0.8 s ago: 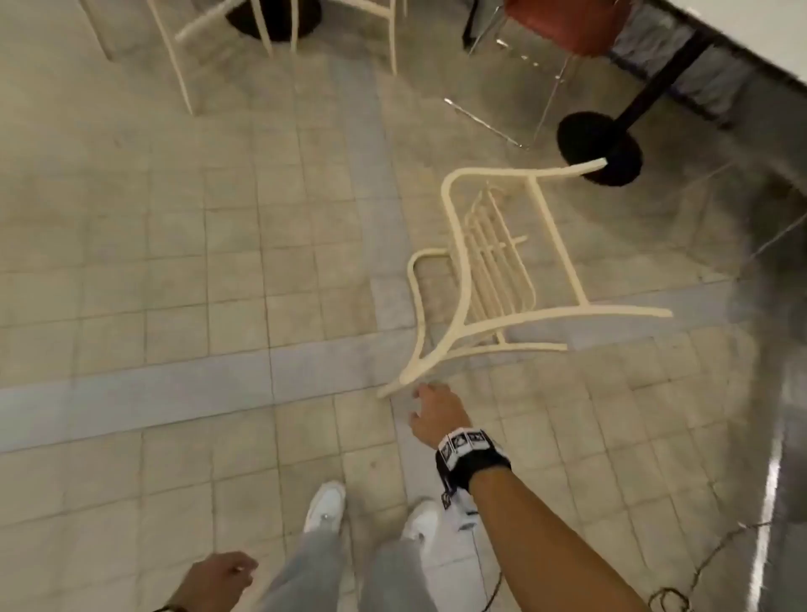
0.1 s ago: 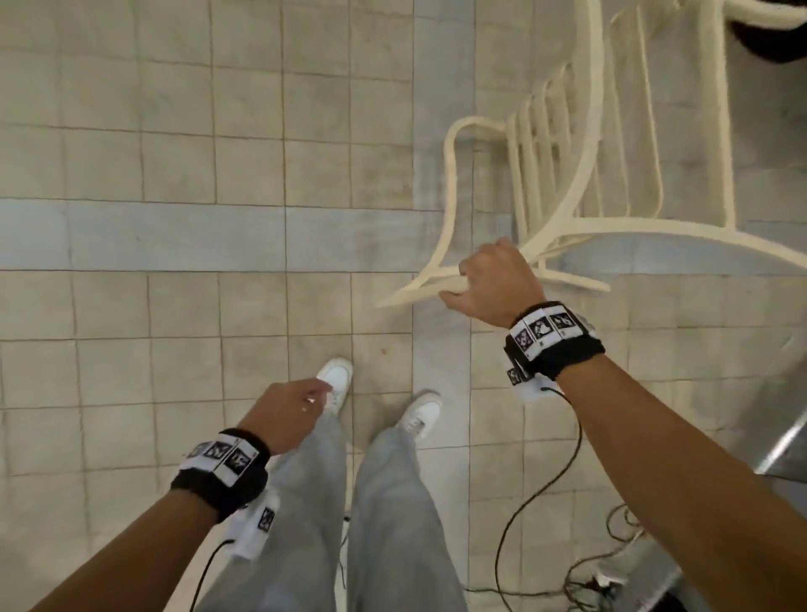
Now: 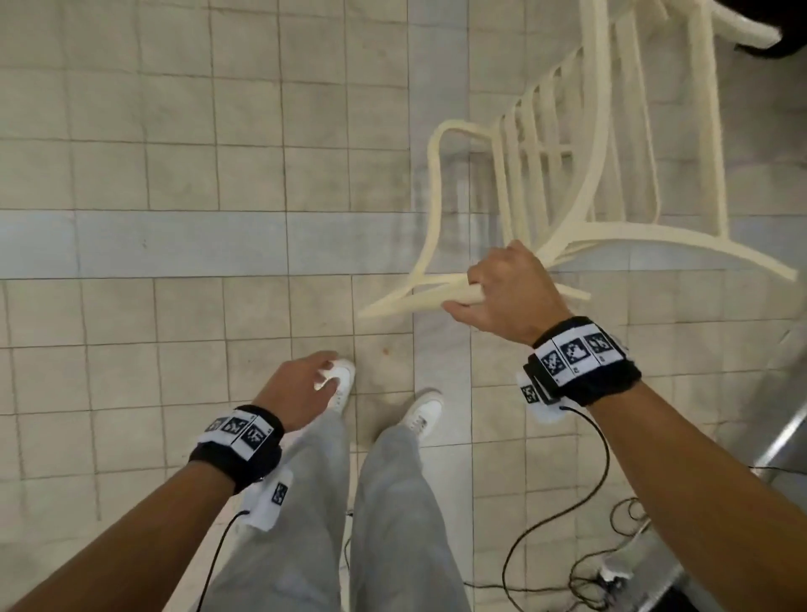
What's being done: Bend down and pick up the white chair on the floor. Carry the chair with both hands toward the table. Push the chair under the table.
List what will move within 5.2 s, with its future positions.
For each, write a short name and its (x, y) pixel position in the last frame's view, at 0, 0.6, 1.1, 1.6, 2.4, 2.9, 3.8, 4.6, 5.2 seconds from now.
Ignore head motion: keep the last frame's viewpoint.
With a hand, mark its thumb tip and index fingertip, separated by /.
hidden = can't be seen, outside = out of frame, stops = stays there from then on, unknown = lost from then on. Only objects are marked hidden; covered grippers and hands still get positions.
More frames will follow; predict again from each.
white slatted chair: (561, 183) (586, 248) (653, 307) (699, 320) (805, 179) outside outside outside outside
left hand: (336, 381)/(338, 356) (366, 304)/(392, 286) (580, 367)/(578, 356) (622, 375)/(620, 362) (744, 223)/(726, 216) outside outside outside outside
right hand: (446, 296)/(483, 294) (683, 435)/(729, 447) (756, 557)/(762, 539) (738, 497)/(770, 490) outside outside outside outside outside

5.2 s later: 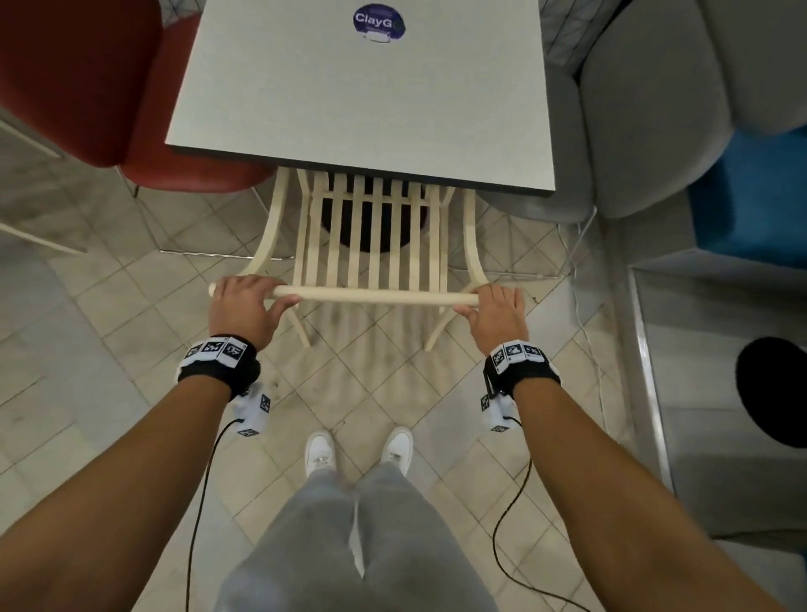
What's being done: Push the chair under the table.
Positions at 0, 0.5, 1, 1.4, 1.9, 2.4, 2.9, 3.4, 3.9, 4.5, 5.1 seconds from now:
white slatted chair: (371, 244) (385, 241) (372, 249) (365, 254) (364, 244) (359, 246) (357, 248) stops
left hand: (298, 297)/(279, 291) (329, 299)/(302, 296) (321, 315)/(295, 313) (303, 322)/(280, 311) (315, 303)/(303, 295) (308, 303)/(297, 295) (304, 307)/(292, 301) (306, 310)/(295, 302) (305, 312)/(296, 304) (284, 315)/(288, 302) (281, 314)/(282, 301)
right hand: (456, 302)/(478, 302) (474, 297)/(496, 292) (440, 311)/(466, 305) (426, 323)/(448, 317) (400, 310)/(410, 304) (395, 308)/(404, 304) (391, 314)/(399, 306) (394, 314)/(402, 304) (394, 316)/(401, 305) (430, 321)/(436, 309) (425, 322)/(429, 311)

